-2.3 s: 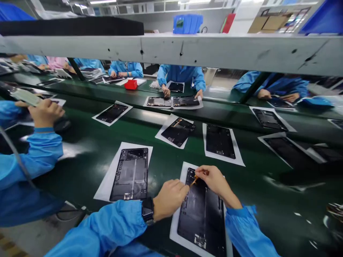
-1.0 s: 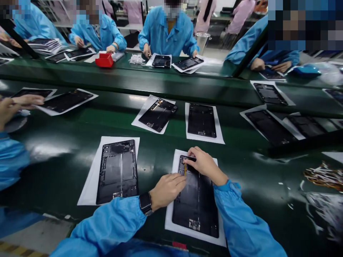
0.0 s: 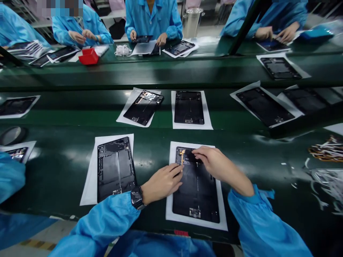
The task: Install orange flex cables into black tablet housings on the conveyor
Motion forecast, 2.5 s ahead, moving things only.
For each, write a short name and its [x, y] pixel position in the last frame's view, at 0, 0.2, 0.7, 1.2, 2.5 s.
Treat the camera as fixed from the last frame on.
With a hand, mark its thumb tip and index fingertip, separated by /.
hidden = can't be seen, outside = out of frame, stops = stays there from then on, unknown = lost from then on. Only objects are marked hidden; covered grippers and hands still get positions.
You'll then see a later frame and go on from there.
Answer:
orange flex cable: [182, 158] [182, 162] [180, 162] [178, 163] [178, 172]
left hand: [182, 185]/[183, 176] [178, 187]/[182, 180] [177, 188]/[182, 177] [172, 185]/[173, 166] [188, 153]/[186, 147]
right hand: [199, 154]/[191, 155] [196, 172]/[198, 175] [188, 178]/[185, 177] [181, 179]/[177, 179] [205, 179]/[204, 174]

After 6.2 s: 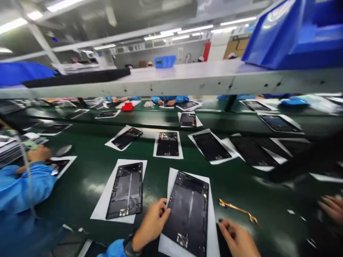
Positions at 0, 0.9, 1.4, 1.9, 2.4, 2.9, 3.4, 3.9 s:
black tablet housing on white sheet: [187, 212] [186, 220] stops
orange flex cable: [238, 209] [204, 195] [188, 189] [177, 188] [177, 187] [177, 185] [177, 187] [178, 189]
left hand: [169, 210]/[168, 204] [188, 180]/[186, 180] [179, 203]/[182, 198] [167, 201]/[174, 194] [170, 197]/[175, 193] [171, 197]/[175, 193] [171, 198]/[175, 197] [174, 201]/[176, 201]

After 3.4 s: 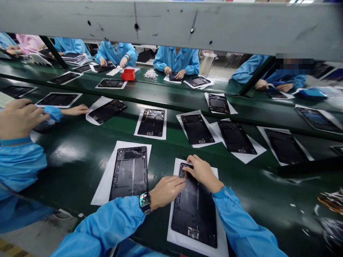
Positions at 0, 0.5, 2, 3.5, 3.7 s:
left hand: [182, 188]/[186, 185] [185, 190]/[185, 189] [179, 199]/[183, 189] [178, 200]/[182, 182] [177, 201]/[181, 183]
right hand: [186, 167]/[189, 164] [187, 168]/[191, 163] [187, 193]/[184, 193] [181, 190]/[181, 191] [180, 191]/[179, 193]

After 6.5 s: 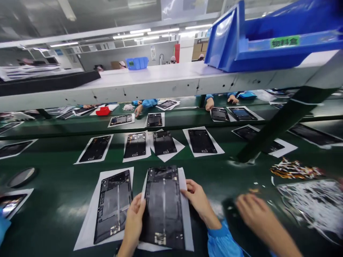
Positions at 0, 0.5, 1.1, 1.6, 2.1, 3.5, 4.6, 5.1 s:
black tablet housing on white sheet: [162, 207] [181, 211] stops
orange flex cable: hidden [209, 185] [206, 198] [170, 187] [165, 186] stops
left hand: [147, 199]/[146, 193] [159, 205]/[158, 199] [173, 207]/[171, 190] [163, 202]/[167, 192] [163, 198]/[165, 197] [166, 203]/[169, 201] [164, 209]/[167, 202] [162, 216]/[164, 191]
right hand: [180, 190]/[180, 185] [220, 202]/[217, 197] [211, 193]/[210, 190] [169, 179]/[169, 182] [164, 180]/[165, 178] [166, 181]/[168, 174] [178, 199]/[176, 199] [166, 206]/[164, 211]

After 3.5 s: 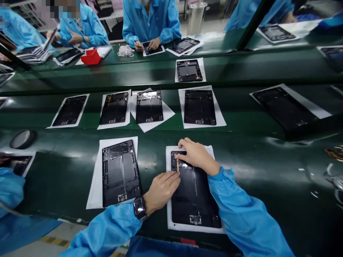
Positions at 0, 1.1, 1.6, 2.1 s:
left hand: [178, 184]/[181, 180] [175, 190]/[179, 183] [171, 194]/[176, 171] [172, 194]/[175, 170]
right hand: [177, 156]/[180, 148] [194, 184]/[192, 182] [177, 186]/[175, 190] [177, 190]/[174, 187]

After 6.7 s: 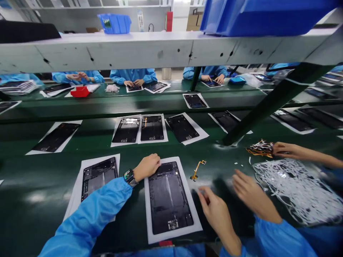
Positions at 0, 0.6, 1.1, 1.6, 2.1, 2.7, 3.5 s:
black tablet housing on white sheet: [169, 197] [166, 197] [162, 198] stops
orange flex cable: [197, 169] [206, 176] [165, 200] [154, 192] [170, 181] [165, 188] [160, 180]
left hand: [160, 163]/[158, 164] [153, 166]/[154, 164] [161, 184]/[161, 181] [153, 178]/[153, 178] [172, 192]/[171, 176] [162, 198]/[159, 202] [155, 181]/[156, 189]
right hand: [207, 191]/[203, 187] [212, 178]/[216, 172] [170, 180]/[170, 180] [156, 200]/[156, 203] [170, 184]/[171, 185] [158, 191]/[151, 188] [158, 179]/[156, 180]

